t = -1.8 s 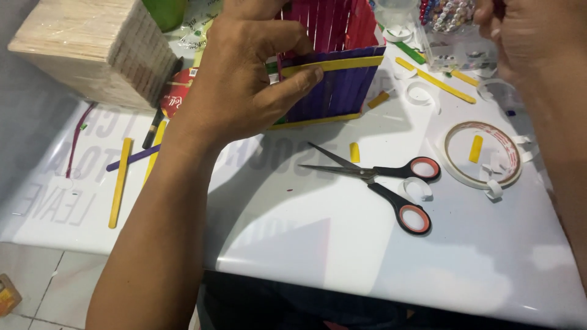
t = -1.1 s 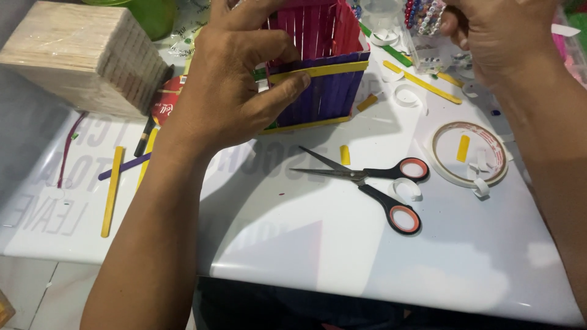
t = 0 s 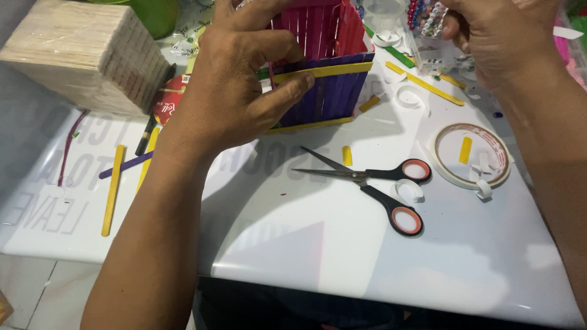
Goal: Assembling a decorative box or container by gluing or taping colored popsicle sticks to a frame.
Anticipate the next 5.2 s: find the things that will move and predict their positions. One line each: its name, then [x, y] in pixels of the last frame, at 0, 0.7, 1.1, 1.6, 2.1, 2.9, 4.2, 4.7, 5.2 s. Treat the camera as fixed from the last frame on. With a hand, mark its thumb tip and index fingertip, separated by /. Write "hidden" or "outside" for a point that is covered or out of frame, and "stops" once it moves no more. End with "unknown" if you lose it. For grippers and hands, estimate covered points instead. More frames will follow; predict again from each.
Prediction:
left hand: [307, 79]/[283, 80] [306, 80]/[283, 80] [308, 79]/[283, 78] [310, 78]/[282, 80] [309, 80]/[284, 81] [295, 69]/[280, 35] [329, 71]/[308, 77] [326, 74]/[310, 73] [328, 69]/[305, 74]
right hand: outside/[459, 2] outside/[453, 8] outside/[456, 2] [377, 52]/[379, 11] [354, 65]/[355, 62] [353, 60]/[352, 57] [390, 33]/[389, 17] [366, 61]/[383, 54] [366, 59]/[382, 58]

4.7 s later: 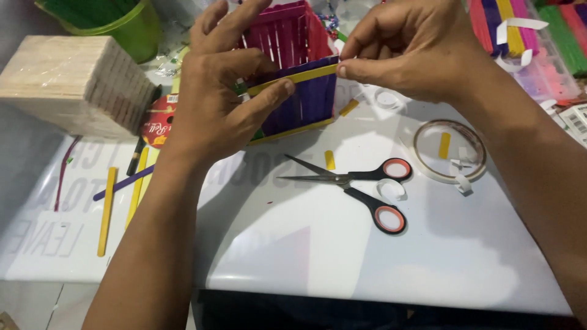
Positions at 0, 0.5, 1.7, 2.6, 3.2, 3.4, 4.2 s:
yellow popsicle stick: [293, 79] [295, 77] [323, 87] [308, 106] [311, 109] [317, 104] [355, 122]
roll of white double-sided tape: [449, 150] [449, 150] [446, 149] [416, 145] [439, 151] [471, 159] [368, 171]
left hand: [292, 84]/[279, 84] [293, 79]/[274, 85] [344, 103]/[368, 63] [368, 126]/[320, 115] [303, 93]/[337, 120] [316, 93]/[347, 114] [343, 110]/[361, 78]
right hand: [334, 67]/[348, 59] [333, 65]/[347, 63] [426, 198]/[421, 174] [390, 138]/[391, 135] [426, 139]/[414, 135] [449, 173]/[451, 180] [362, 135]/[357, 135]

